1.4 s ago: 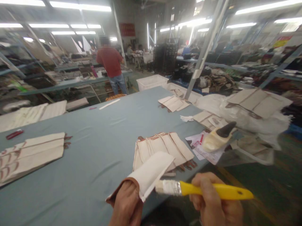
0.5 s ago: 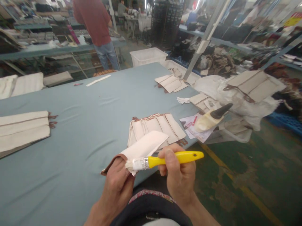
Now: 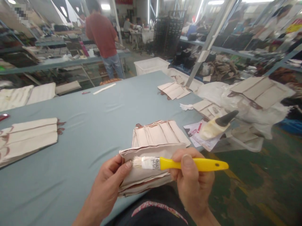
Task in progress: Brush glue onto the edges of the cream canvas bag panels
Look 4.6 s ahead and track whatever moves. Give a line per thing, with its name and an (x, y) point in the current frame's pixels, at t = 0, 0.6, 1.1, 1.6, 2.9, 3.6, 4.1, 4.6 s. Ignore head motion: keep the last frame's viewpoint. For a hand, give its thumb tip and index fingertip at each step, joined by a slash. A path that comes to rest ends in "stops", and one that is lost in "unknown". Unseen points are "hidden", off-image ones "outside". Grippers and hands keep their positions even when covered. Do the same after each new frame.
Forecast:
yellow-handled glue brush: (180, 164) (175, 171) (160, 151) (167, 158) (171, 165) (181, 134) (162, 127) (175, 164)
cream canvas bag with brown lining: (149, 168) (147, 170) (144, 166) (144, 167) (140, 175) (150, 165) (141, 174) (145, 171)
left hand: (134, 162)/(138, 160) (138, 162)/(142, 166) (140, 162)/(141, 163) (135, 161)/(140, 164) (140, 170)/(141, 177) unknown
right hand: (181, 153)/(171, 163) (164, 164)/(159, 166) (158, 146)/(152, 152) (162, 151)/(159, 159) (168, 151)/(164, 162) (178, 128)/(171, 131) (163, 120)/(157, 126) (175, 153)/(165, 164)

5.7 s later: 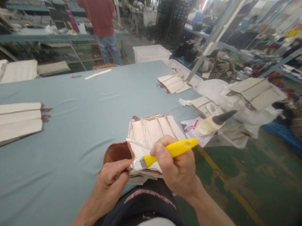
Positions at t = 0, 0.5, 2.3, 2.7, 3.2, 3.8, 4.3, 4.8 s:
yellow-handled glue brush: (164, 154) (175, 159) (168, 135) (164, 124) (192, 179) (198, 181) (174, 177) (189, 193)
cream canvas bag with brown lining: (138, 161) (138, 173) (142, 163) (141, 172) (143, 191) (147, 205) (144, 200) (147, 184)
left hand: (127, 170)/(141, 175) (132, 169)/(138, 161) unknown
right hand: (156, 143)/(152, 159) (171, 149)/(162, 157) (166, 126)/(159, 129) (165, 118)/(158, 122) (193, 173)/(174, 179) (194, 173)/(176, 180) (177, 166)/(162, 172) (184, 194)/(170, 190)

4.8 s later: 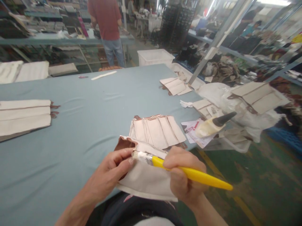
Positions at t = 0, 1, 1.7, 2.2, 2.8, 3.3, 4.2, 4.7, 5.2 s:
yellow-handled glue brush: (179, 170) (186, 184) (163, 179) (169, 179) (179, 170) (175, 169) (185, 129) (175, 153) (161, 179)
cream canvas bag with brown lining: (145, 171) (148, 174) (140, 161) (138, 156) (140, 155) (142, 155) (153, 147) (136, 161) (132, 160)
left hand: (139, 160)/(145, 158) (140, 155)/(146, 154) (141, 158)/(144, 159) (144, 157)/(148, 157) (139, 166)/(144, 165) (139, 163)/(145, 165) (130, 154)/(137, 153) (128, 161)/(134, 169) (125, 166)/(129, 176)
right hand: (175, 169)/(164, 169) (175, 186)/(165, 177) (153, 180)/(144, 174) (165, 180)/(156, 177) (172, 160)/(163, 166) (170, 161)/(163, 167) (181, 123)/(172, 126) (173, 143)/(164, 148) (158, 169)/(150, 174)

